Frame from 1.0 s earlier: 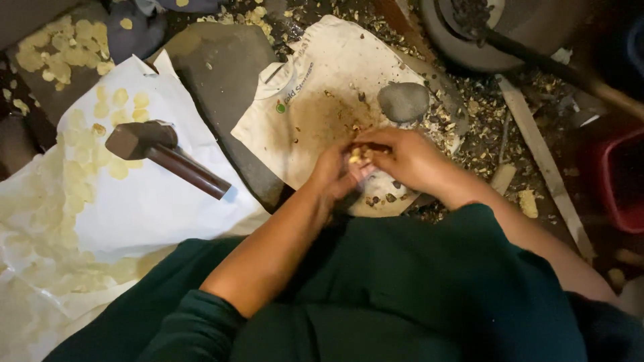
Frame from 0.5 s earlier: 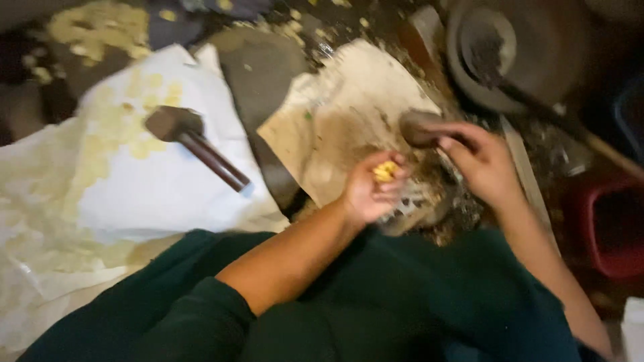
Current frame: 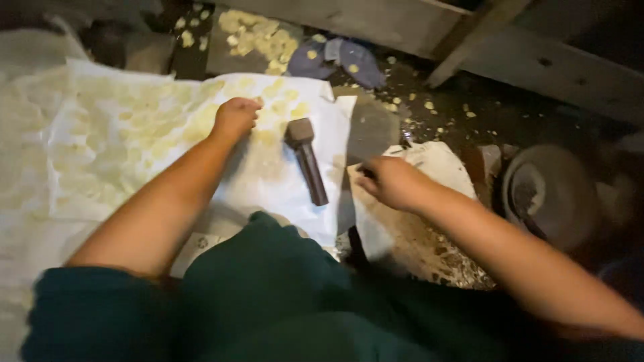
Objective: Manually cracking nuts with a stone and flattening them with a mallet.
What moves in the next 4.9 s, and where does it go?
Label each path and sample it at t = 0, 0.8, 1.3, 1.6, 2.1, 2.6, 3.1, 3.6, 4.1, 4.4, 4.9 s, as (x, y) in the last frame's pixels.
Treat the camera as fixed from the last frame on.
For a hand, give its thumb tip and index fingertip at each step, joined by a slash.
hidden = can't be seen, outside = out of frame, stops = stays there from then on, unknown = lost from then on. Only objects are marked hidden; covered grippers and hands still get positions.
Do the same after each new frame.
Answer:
mallet with block head and dark handle: (306, 157) (386, 128) (358, 134) (361, 135) (356, 129) (350, 122) (341, 119) (339, 126) (336, 126) (347, 102) (357, 59)
left hand: (258, 108)/(263, 110) (329, 136)/(326, 130) (309, 141)/(309, 134) (299, 141)/(300, 132) (314, 131)/(315, 125) (308, 131)/(307, 123) (300, 134)/(301, 126) (299, 130)/(300, 125) (287, 135)/(290, 127) (284, 136)/(290, 127) (301, 107)/(307, 87)
right hand: (357, 182)/(360, 169) (376, 138)/(394, 127) (355, 142)/(373, 134) (350, 145)/(370, 132) (355, 140)/(372, 131) (346, 134)/(370, 117) (343, 126)/(360, 108) (338, 137)/(354, 121) (335, 130)/(353, 113) (336, 120)/(353, 111) (347, 80)/(354, 75)

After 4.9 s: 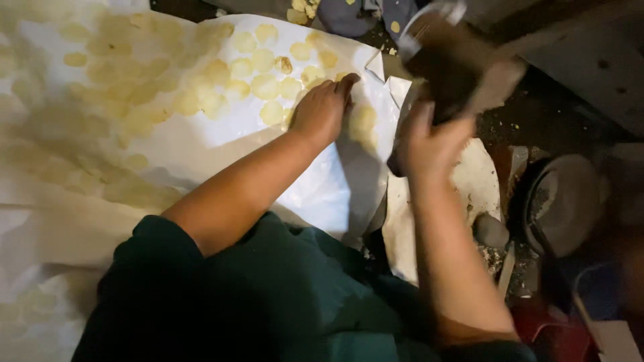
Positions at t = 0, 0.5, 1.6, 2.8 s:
mallet with block head and dark handle: (450, 85) (401, 95) (395, 97) (378, 123)
left hand: (340, 100)/(353, 78) (301, 139)/(306, 129) (322, 149)/(325, 140) (309, 144)/(310, 130)
right hand: (419, 98)/(427, 94) (382, 104)/(394, 102) (372, 109)/(387, 109) (362, 131)/(381, 131)

